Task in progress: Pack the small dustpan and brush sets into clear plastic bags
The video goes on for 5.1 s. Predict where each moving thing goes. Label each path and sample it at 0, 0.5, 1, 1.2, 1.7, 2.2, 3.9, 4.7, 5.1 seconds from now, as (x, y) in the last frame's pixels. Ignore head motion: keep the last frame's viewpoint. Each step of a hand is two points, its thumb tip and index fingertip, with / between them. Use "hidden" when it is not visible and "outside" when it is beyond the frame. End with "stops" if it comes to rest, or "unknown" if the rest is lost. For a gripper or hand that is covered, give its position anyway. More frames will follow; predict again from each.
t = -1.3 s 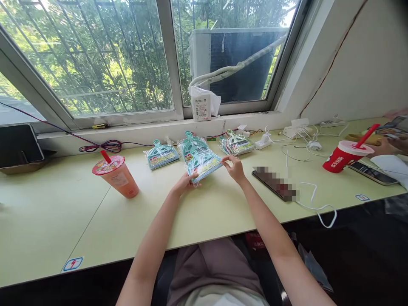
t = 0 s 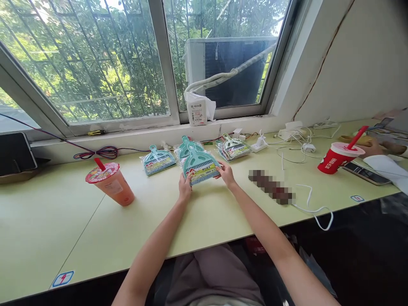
bagged teal dustpan and brush set: (200, 164) (203, 164) (201, 162) (221, 152) (242, 147) (242, 139) (237, 144) stops
colorful paper label card: (159, 165) (159, 165) (159, 165) (159, 165) (159, 165) (159, 165) (159, 165) (159, 165) (169, 164)
left hand: (191, 173)/(191, 174) (193, 173)/(191, 175) (193, 171)/(191, 173) (196, 172)/(194, 170) (196, 178)/(197, 178) (201, 181)/(203, 181) (208, 155)/(207, 154) (150, 171)/(145, 171) unknown
right hand: (214, 166)/(215, 162) (211, 168)/(214, 167) (207, 171)/(206, 171) (229, 161)/(229, 162) (249, 153)/(249, 153) (247, 146)/(246, 146) (238, 149)/(243, 151) (188, 197)/(195, 203) (190, 195)/(197, 201)

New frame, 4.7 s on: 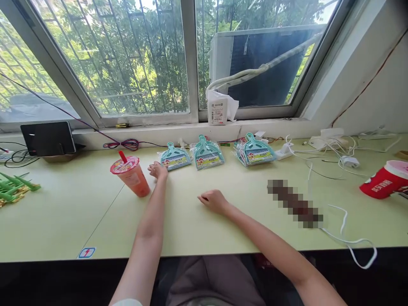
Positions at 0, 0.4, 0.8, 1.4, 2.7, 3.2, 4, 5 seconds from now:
teal dustpan: (175, 156) (179, 155) (184, 155) (192, 157) (199, 170) (206, 174) (211, 161) (196, 167)
small teal hand brush: (174, 154) (177, 154) (181, 154) (190, 156) (197, 168) (204, 173) (209, 159) (199, 164)
colorful paper label card: (177, 161) (185, 161) (195, 161) (202, 165) (210, 177) (220, 178) (218, 172) (212, 190)
clear plastic bag: (175, 157) (180, 157) (185, 156) (194, 159) (195, 169) (191, 176) (169, 157) (169, 157)
right hand: (199, 197)/(206, 205) (202, 195)/(208, 203) (206, 177)/(211, 166) (223, 173)/(225, 165) (212, 178)/(212, 172) (223, 179)/(220, 173) (221, 171)/(224, 165) (214, 173)/(212, 168)

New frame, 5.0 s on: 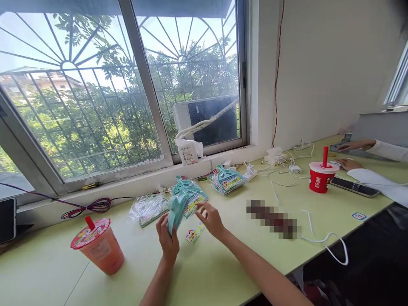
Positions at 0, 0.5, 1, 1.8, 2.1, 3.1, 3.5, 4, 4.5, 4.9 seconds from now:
teal dustpan: (177, 211) (192, 219) (166, 209) (193, 217) (194, 217) (193, 224) (194, 225) (177, 210) (171, 211) (172, 212)
small teal hand brush: (179, 207) (195, 216) (204, 217) (192, 214) (193, 213) (192, 219) (193, 220) (175, 208) (169, 210) (170, 210)
colorful paper label card: (195, 232) (195, 232) (195, 232) (195, 232) (195, 232) (195, 232) (195, 232) (195, 232) (189, 246) (193, 242)
left hand: (175, 225)/(173, 215) (193, 231)/(191, 217) (153, 215)/(157, 218) (184, 217)/(185, 217) (186, 218)/(187, 214) (183, 219)/(183, 226) (185, 219)/(184, 224) (171, 214)/(170, 212) (172, 221)/(166, 215) (169, 218)/(166, 214)
right hand: (195, 212)/(193, 208) (194, 218)/(194, 215) (202, 207)/(204, 211) (203, 208)/(203, 200) (200, 211)/(201, 207) (198, 212)/(202, 215) (198, 213)/(203, 215) (204, 208)/(201, 206) (195, 248)/(188, 243) (202, 234)/(199, 225)

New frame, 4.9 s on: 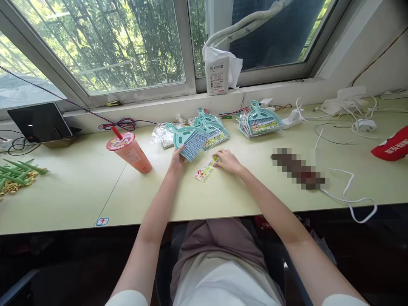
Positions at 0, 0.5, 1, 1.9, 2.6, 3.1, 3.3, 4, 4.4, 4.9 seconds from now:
teal dustpan: (189, 140) (199, 142) (209, 145) (207, 144) (206, 147) (212, 142) (212, 147) (214, 153) (206, 152) (205, 148)
small teal hand brush: (187, 139) (197, 139) (207, 142) (205, 141) (204, 144) (210, 140) (209, 146) (211, 153) (204, 151) (202, 146)
colorful paper label card: (207, 168) (212, 153) (215, 152) (214, 150) (213, 152) (221, 147) (222, 146) (224, 150) (216, 151) (213, 152)
clear plastic bag: (163, 133) (163, 133) (163, 133) (163, 133) (167, 133) (170, 143) (174, 153) (181, 154) (178, 143) (175, 125)
left hand: (186, 145)/(183, 141) (196, 153)/(190, 141) (206, 154)/(202, 145) (184, 143)/(180, 138) (166, 146)/(169, 142) (156, 145)/(161, 148) (157, 143)/(163, 148) (171, 148)/(162, 147) (174, 145)/(170, 136) (176, 144)/(173, 133)
right hand: (215, 164)/(214, 157) (216, 149)/(217, 147) (220, 145)/(224, 147) (213, 152)/(215, 151) (214, 153)/(214, 152) (221, 149)/(221, 148) (223, 151)/(222, 149) (224, 155)/(224, 153) (215, 155)/(215, 153) (214, 152)/(214, 151)

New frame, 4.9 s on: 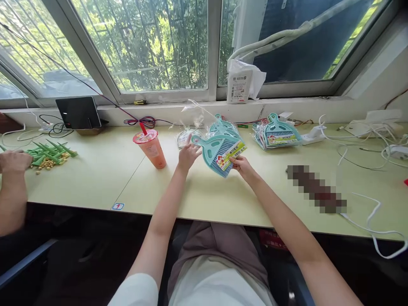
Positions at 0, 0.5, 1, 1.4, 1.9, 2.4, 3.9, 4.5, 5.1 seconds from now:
teal dustpan: (220, 152) (223, 146) (229, 143) (226, 145) (229, 146) (228, 146) (227, 145) (221, 149) (225, 151)
small teal hand brush: (217, 150) (221, 143) (227, 141) (225, 142) (228, 143) (227, 143) (226, 142) (220, 147) (224, 148)
clear plastic bag: (199, 126) (216, 138) (226, 142) (224, 143) (227, 145) (227, 146) (227, 148) (220, 150) (225, 153)
left hand: (194, 144)/(192, 133) (207, 148)/(208, 140) (221, 156)/(226, 154) (224, 157)/(218, 146) (225, 162)/(218, 145) (225, 162)/(217, 144) (223, 161)/(220, 150) (209, 159)/(210, 155) (214, 166)/(216, 158)
right hand: (228, 157)/(228, 156) (229, 155)/(230, 155) (232, 153)/(234, 154) (230, 155)/(232, 155) (241, 150)/(241, 151) (242, 150)/(240, 150) (234, 153)/(236, 151) (237, 153)/(237, 153) (237, 154)/(240, 144)

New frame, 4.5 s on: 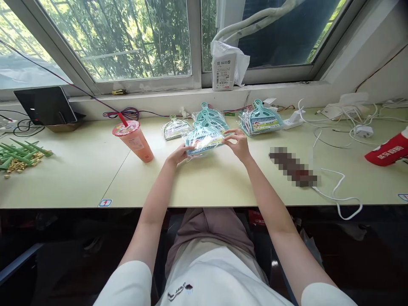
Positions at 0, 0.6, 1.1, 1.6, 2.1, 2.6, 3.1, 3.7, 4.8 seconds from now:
teal dustpan: (205, 139) (210, 140) (213, 133) (213, 135) (271, 103) (266, 119) (258, 113) (273, 132) (273, 132)
small teal hand brush: (205, 137) (209, 138) (212, 131) (213, 132) (272, 100) (266, 116) (258, 111) (272, 129) (272, 129)
colorful paper label card: (208, 144) (211, 148) (213, 143) (213, 143) (269, 114) (270, 129) (261, 121) (277, 142) (277, 142)
clear plastic bag: (205, 140) (210, 142) (213, 135) (212, 137) (271, 105) (267, 121) (259, 115) (274, 134) (274, 134)
bagged teal dustpan and brush set: (209, 118) (209, 118) (209, 118) (209, 118) (209, 118) (209, 118) (209, 118) (209, 118) (214, 139)
left hand: (196, 149)/(196, 146) (201, 156)/(202, 148) (205, 146)/(190, 133) (201, 141)/(199, 138) (189, 134)/(193, 133) (201, 143)/(203, 143) (199, 143)/(202, 143) (198, 144)/(202, 144) (199, 142)/(196, 141)
right hand: (221, 141)/(222, 142) (222, 143)/(225, 133) (227, 139)/(228, 131) (223, 137)/(225, 138) (278, 117)/(283, 112) (275, 128)/(279, 124) (267, 118)/(277, 110) (243, 133)/(237, 125) (197, 158)/(194, 158)

